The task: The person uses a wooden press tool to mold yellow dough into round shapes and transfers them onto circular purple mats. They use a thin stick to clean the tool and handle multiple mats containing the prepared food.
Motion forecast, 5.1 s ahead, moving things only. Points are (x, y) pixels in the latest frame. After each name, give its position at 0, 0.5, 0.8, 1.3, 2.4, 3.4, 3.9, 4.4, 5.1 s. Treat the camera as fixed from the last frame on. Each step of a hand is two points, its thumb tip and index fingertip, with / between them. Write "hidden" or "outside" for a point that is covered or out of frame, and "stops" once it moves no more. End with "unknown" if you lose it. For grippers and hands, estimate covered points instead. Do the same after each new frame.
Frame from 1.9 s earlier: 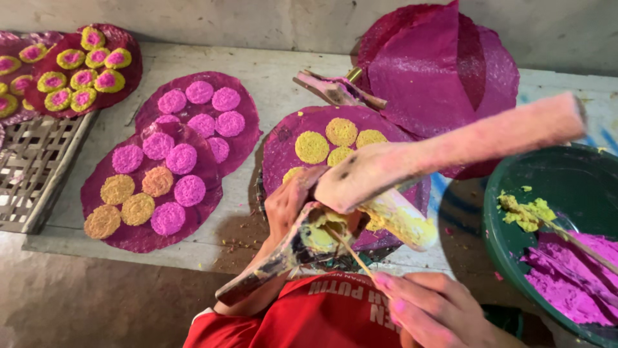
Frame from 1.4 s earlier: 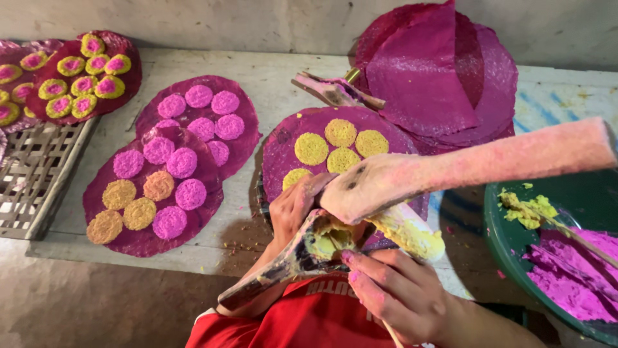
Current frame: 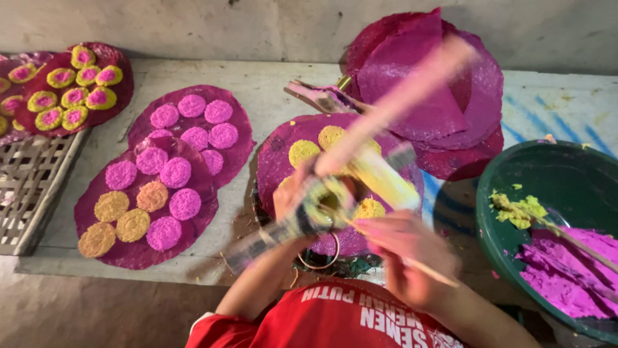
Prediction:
wooden dough press with brass nozzle: (336, 189) (296, 142) (299, 142) (297, 141) (199, 180) (366, 188) (334, 191) (388, 173) (363, 147)
thin cleaning stick: (401, 254) (436, 209) (432, 210) (438, 212) (433, 289) (437, 286) stops
wooden spatula for yellow dough: (570, 238) (570, 238) (570, 238) (570, 238) (570, 238) (570, 238) (585, 249) (568, 252) (404, 204)
left hand: (335, 184)/(331, 168) (300, 169)/(326, 149) (306, 171)/(331, 151) (304, 171)/(327, 150) (233, 206)/(232, 185) (362, 194)/(362, 181) (334, 222)/(338, 203) (386, 179)/(377, 160) (371, 160)/(336, 114)
right hand: (382, 238)/(370, 228) (461, 213)/(458, 213) (455, 217)/(456, 216) (460, 215)/(463, 215) (420, 250)/(427, 234) (390, 252)/(390, 211) (577, 245)/(594, 245) (581, 273)/(560, 260) (408, 214)/(407, 193)

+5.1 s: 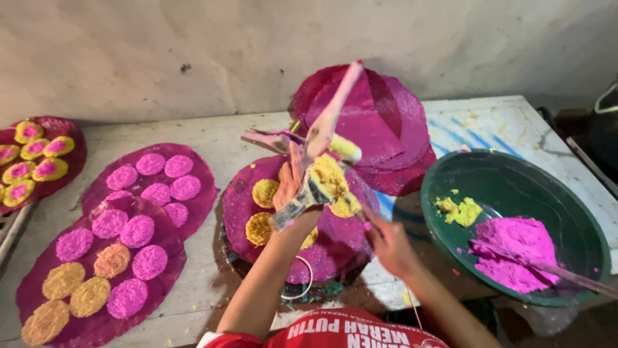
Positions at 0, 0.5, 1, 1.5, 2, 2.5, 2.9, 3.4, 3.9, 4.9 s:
wooden dough press with brass nozzle: (319, 169) (324, 192) (290, 207) (289, 208) (264, 188) (299, 182) (329, 169) (306, 164) (444, 188) (346, 220)
wooden spatula for yellow dough: (361, 213) (361, 210) (344, 210) (339, 204) (346, 195) (354, 207) (387, 198) (494, 200) hidden hidden
left hand: (327, 180)/(291, 144) (312, 210)/(327, 190) (299, 218)/(296, 190) (295, 209)/(287, 178) (282, 199)/(272, 171) (312, 195)/(291, 164) (342, 193)/(323, 161) (325, 191)/(312, 174) (426, 234)/(443, 233) (335, 254)/(323, 231)
right hand: (367, 223)/(363, 204) (369, 223)/(366, 219) (381, 226)/(364, 211) (374, 220)/(363, 206) (372, 213)/(363, 193) (365, 220)/(355, 203) (404, 215)/(392, 198) (527, 221)/(504, 199) (517, 174)/(493, 131) (399, 243)/(367, 252)

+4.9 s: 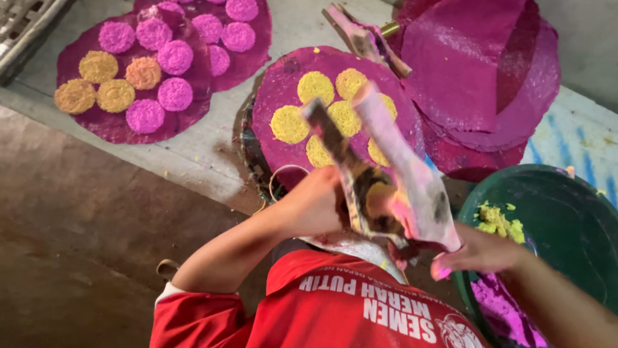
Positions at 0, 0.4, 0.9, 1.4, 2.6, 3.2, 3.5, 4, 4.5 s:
wooden dough press with brass nozzle: (396, 193) (493, 162) (469, 175) (395, 157) (371, 154) (384, 139) (390, 152) (490, 177) (463, 151)
white ring mold: (290, 185) (305, 178) (352, 173) (352, 175) (352, 175) (352, 175) (352, 175) (359, 170) (248, 116)
left hand: (362, 220)/(363, 189) (288, 172)/(284, 165) (356, 156)/(345, 148) (306, 90)/(332, 94) (302, 98)/(319, 103) (317, 67)/(339, 76) (331, 109)/(358, 125) (361, 196)/(360, 136) (269, 144)/(220, 86)
right hand: (443, 261)/(395, 234) (535, 223)/(443, 198) (513, 235)/(439, 209) (442, 162)/(422, 202) (409, 167)/(413, 205) (421, 157)/(425, 188) (434, 178)/(420, 192) (531, 237)/(456, 204) (441, 186)/(449, 180)

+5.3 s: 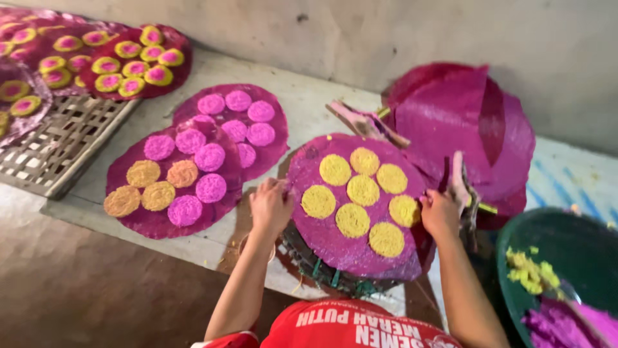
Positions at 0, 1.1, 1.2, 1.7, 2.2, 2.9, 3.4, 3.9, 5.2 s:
wooden dough press with brass nozzle: (464, 198) (464, 198) (464, 198) (456, 190) (450, 182) (466, 157) (441, 160) (350, 186) (342, 179)
white ring mold: (257, 249) (257, 249) (257, 249) (257, 249) (257, 249) (257, 249) (284, 197) hidden (322, 194)
round purple mat with yellow dough rounds: (359, 201) (337, 139) (299, 117) (212, 88) stops
left hand: (291, 190)/(287, 180) (262, 114)/(268, 101) (222, 93)/(229, 78) (156, 70)/(149, 61) (216, 213)/(228, 197) (251, 242)/(244, 235) (269, 198)/(264, 195) (296, 124)/(306, 126) (294, 136)/(297, 149)
right hand: (422, 195)/(427, 189) (396, 95)/(397, 91) (348, 66)/(348, 60) (237, 50)/(236, 30) (421, 162)/(439, 154) (450, 187)/(462, 183) (466, 205)/(417, 191) (387, 196)/(379, 223) (366, 178)/(379, 200)

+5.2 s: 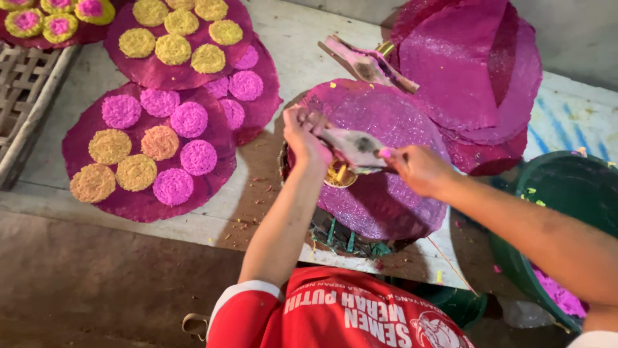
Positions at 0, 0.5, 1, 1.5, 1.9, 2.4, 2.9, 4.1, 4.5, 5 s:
wooden dough press with brass nozzle: (355, 152) (374, 125) (377, 250) (411, 312) (380, 226) (378, 219) (376, 214) (394, 203) (398, 151) (332, 117)
left hand: (295, 104)/(300, 120) (325, 114)/(336, 116) (368, 228)/(373, 213) (341, 280)/(366, 274) (280, 223)/(302, 207) (347, 252)/(361, 224) (346, 247)/(357, 214) (352, 232)/(359, 230) (332, 190)/(348, 165) (275, 159)/(312, 143)
right hand: (383, 150)/(395, 170) (409, 135)/(395, 147) (413, 258)/(423, 221) (463, 323)/(432, 306) (483, 216)/(488, 211) (474, 248)/(461, 267) (460, 244)/(452, 260) (452, 218)/(439, 205) (454, 243)/(453, 216) (550, 339)/(559, 331)

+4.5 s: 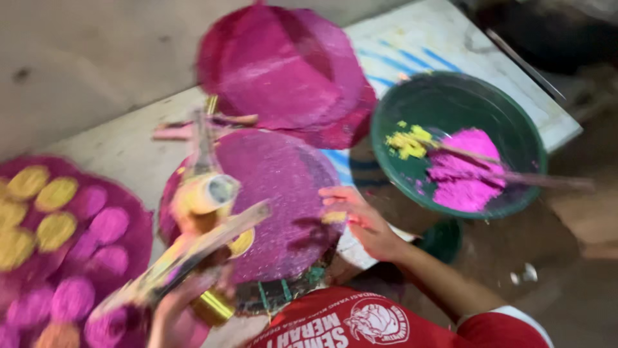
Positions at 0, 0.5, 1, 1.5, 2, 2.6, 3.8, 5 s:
wooden dough press with brass nozzle: (198, 232) (152, 223) (92, 290) (122, 338) outside outside (200, 305) (330, 230)
thin cleaning stick: (381, 233) (381, 233) (381, 233) (381, 233) (381, 233) (381, 233) (381, 233) (400, 175)
white ring mold: (238, 239) (238, 239) (238, 239) (232, 235) (274, 203) stops
yellow dough round with hollow center: (239, 240) (239, 240) (239, 240) (239, 240) (220, 240) hidden (414, 127) hidden
left hand: (202, 285)/(210, 244) (160, 280)/(183, 240) (124, 319)/(124, 292) outside/(140, 339) outside (133, 343)/(90, 321) (265, 269)/(243, 262) (341, 275)/(339, 251)
right hand: (348, 228)/(326, 211) (487, 223)/(491, 209) (509, 215)/(500, 201) (228, 266)/(224, 204) (210, 266)/(201, 229) (237, 242)/(226, 226) (433, 147)/(409, 128) (418, 150)/(408, 147)

